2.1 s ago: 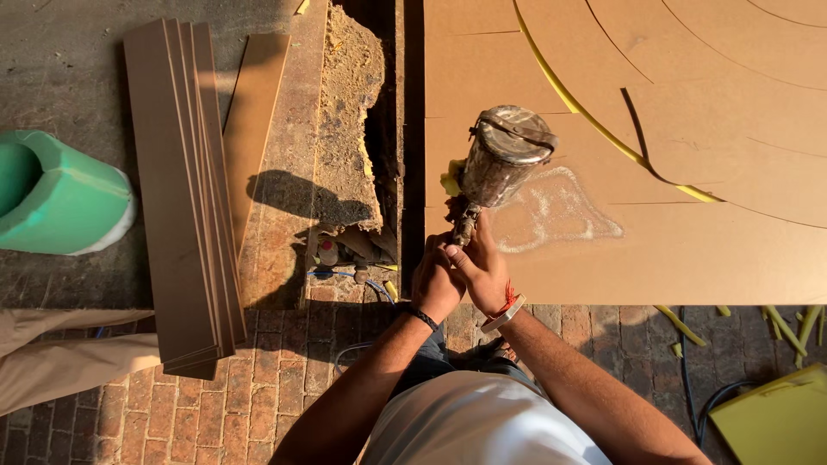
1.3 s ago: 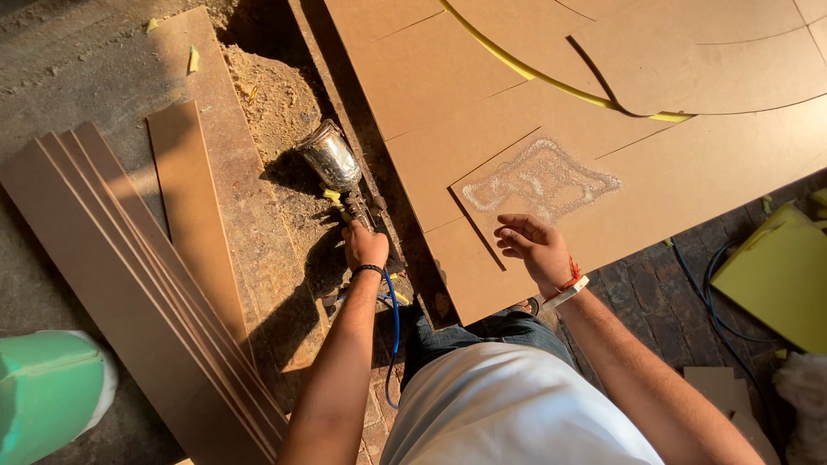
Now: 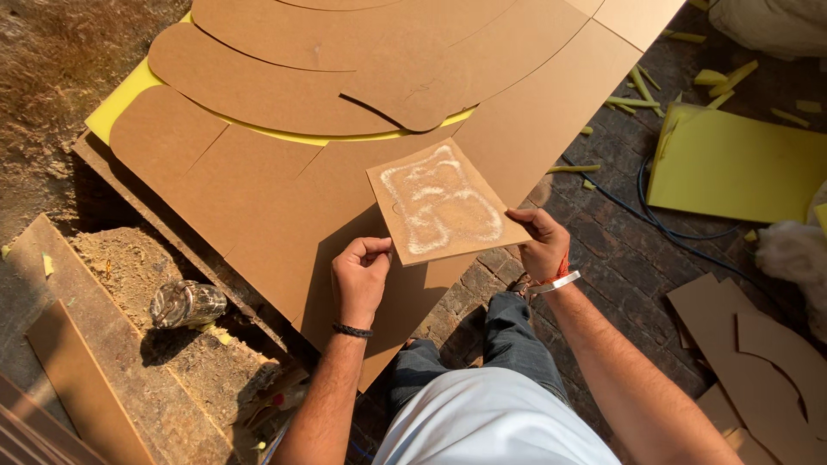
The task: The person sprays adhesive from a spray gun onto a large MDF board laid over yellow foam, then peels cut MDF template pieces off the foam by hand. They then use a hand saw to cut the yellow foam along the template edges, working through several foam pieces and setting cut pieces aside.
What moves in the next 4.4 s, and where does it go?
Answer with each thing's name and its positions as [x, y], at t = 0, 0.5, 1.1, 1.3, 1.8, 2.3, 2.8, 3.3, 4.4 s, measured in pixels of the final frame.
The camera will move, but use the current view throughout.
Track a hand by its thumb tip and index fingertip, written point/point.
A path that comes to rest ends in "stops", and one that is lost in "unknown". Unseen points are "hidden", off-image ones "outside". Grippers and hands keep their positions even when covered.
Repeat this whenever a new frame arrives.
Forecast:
squarish MDF piece: [445, 203] [614, 43] outside outside outside outside outside outside outside
left hand: [387, 251]/[390, 241] [501, 157]/[483, 124] [579, 26]/[557, 7] outside outside outside outside outside outside
right hand: [506, 228]/[510, 212] [617, 118]/[612, 120] outside outside outside outside outside outside outside

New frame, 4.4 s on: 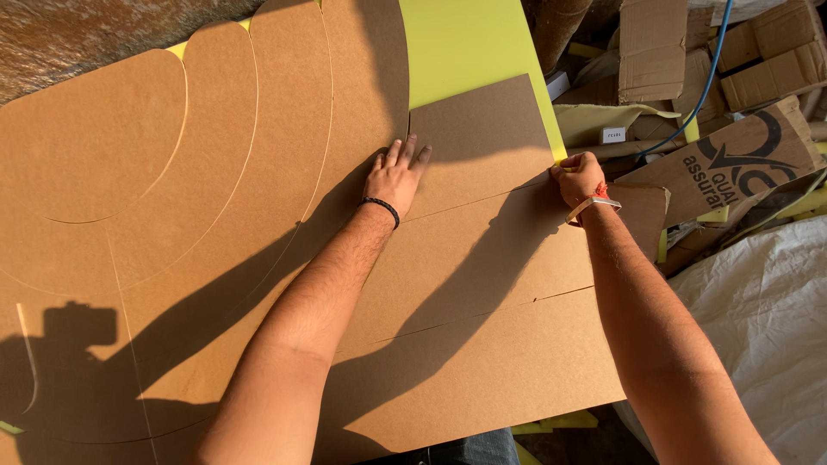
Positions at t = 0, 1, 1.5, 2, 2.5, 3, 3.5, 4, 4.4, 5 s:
MDF piece with rounded end: outside outside outside outside outside outside [7, 363] outside outside outside
left hand: [402, 189]/[416, 152] [418, 190]/[423, 159] [367, 312]/[357, 291] outside outside outside outside outside outside outside
right hand: [552, 168]/[566, 160] [508, 108]/[528, 113] [451, 261]/[452, 273] [212, 390]/[239, 405] [95, 445]/[97, 420] [58, 357]/[66, 307] [70, 347]/[111, 319] [29, 385]/[40, 387] outside/[2, 392] outside

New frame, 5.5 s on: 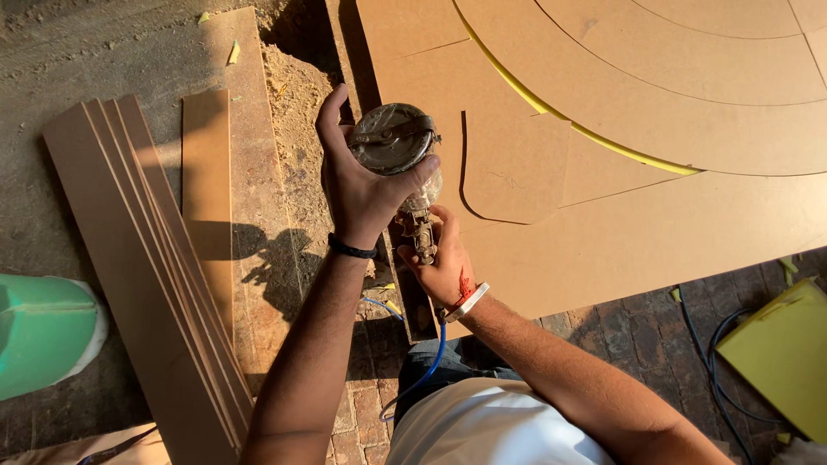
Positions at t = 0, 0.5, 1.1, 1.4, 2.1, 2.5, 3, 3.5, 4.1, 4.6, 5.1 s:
metal adhesive spray gun: [404, 168] [595, 153] [651, 107] [714, 122] [646, 148] [681, 138] [652, 139] [413, 160] [356, 173] [346, 201] [346, 201]
MDF piece with rounded end: [514, 167] [514, 167] [514, 167] [514, 167] [514, 167] [514, 167] [514, 167] [514, 167] [514, 167] [516, 175] [575, 212]
blue air hose: [433, 362] [503, 369] [505, 329] [538, 330] [546, 357] [551, 345] [545, 351] [417, 339] [377, 392] [377, 392] hidden
left hand: [436, 158]/[344, 89] [507, 339]/[503, 324] [466, 353]/[461, 363] [487, 346]/[478, 350] [484, 356]/[472, 344] [487, 345]/[476, 332] [476, 348]/[465, 329] [441, 249]/[432, 230] [374, 242]/[366, 227] [452, 220]/[450, 186] [512, 227]/[514, 218]
right hand: [403, 256]/[430, 205] [548, 209]/[550, 201] [583, 165]/[583, 167] [630, 180]/[628, 182] [591, 216]/[595, 199] [613, 209]/[626, 185] [591, 207]/[594, 193] [409, 246]/[424, 197] [518, 235]/[523, 226] [564, 230]/[568, 207] [622, 258]/[631, 244]

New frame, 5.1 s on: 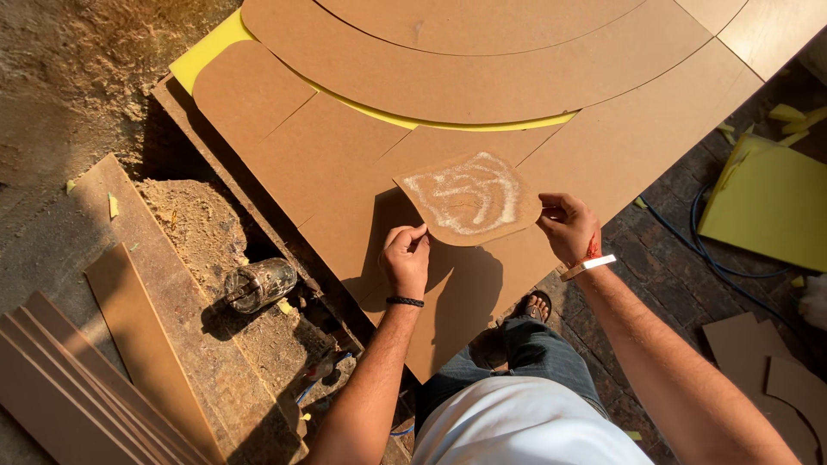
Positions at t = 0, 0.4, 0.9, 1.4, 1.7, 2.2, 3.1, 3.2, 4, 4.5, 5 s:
MDF piece with rounded end: [468, 198] [624, 167] outside outside outside outside outside outside outside outside outside
left hand: [427, 233]/[423, 226] [578, 174]/[583, 170] [818, 7]/outside outside outside outside outside outside outside outside outside
right hand: [539, 211]/[541, 195] [651, 178]/[654, 175] [798, 62]/[814, 55] outside outside outside outside outside outside outside outside

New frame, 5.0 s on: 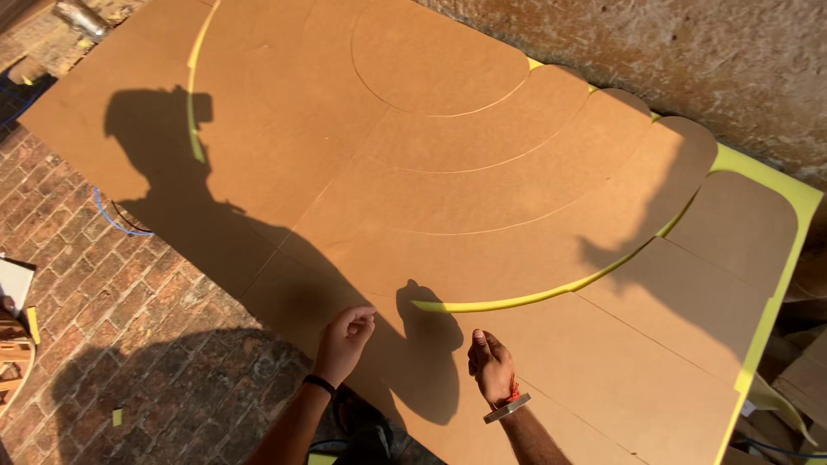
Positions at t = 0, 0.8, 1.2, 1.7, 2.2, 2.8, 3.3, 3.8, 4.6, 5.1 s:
stack of long brown MDF strips: hidden hidden outside outside outside outside outside [18, 24] outside [11, 20]
left hand: [371, 324]/[372, 310] [149, 307]/[165, 296] outside/[12, 194] outside outside outside outside outside/[14, 120] outside [3, 125]/outside
right hand: [479, 328]/[477, 350] [169, 287]/[178, 299] [19, 217]/[22, 206] outside outside outside [26, 112]/[51, 119] [38, 116]/[64, 124] outside outside

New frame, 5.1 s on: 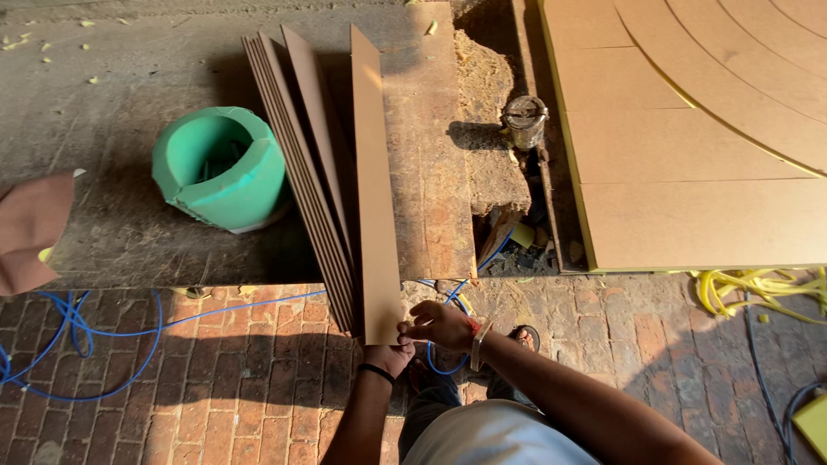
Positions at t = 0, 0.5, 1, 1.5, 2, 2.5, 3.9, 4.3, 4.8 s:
stack of long brown MDF strips: [314, 187] [357, 180] [349, 239] stops
long light tan MDF strip: [375, 187] [377, 157] stops
left hand: [386, 313]/[398, 318] [383, 294]/[371, 305] [369, 344]/[360, 345] outside/[317, 432] outside outside [334, 373]/[329, 358] [363, 330]/[378, 313] [328, 336]/[348, 329]
right hand: [406, 333]/[418, 315] [426, 286]/[419, 287] [382, 290]/[403, 295] [328, 441]/[322, 456] outside outside [355, 411]/[322, 380] [373, 349]/[378, 355] [321, 359]/[333, 369]

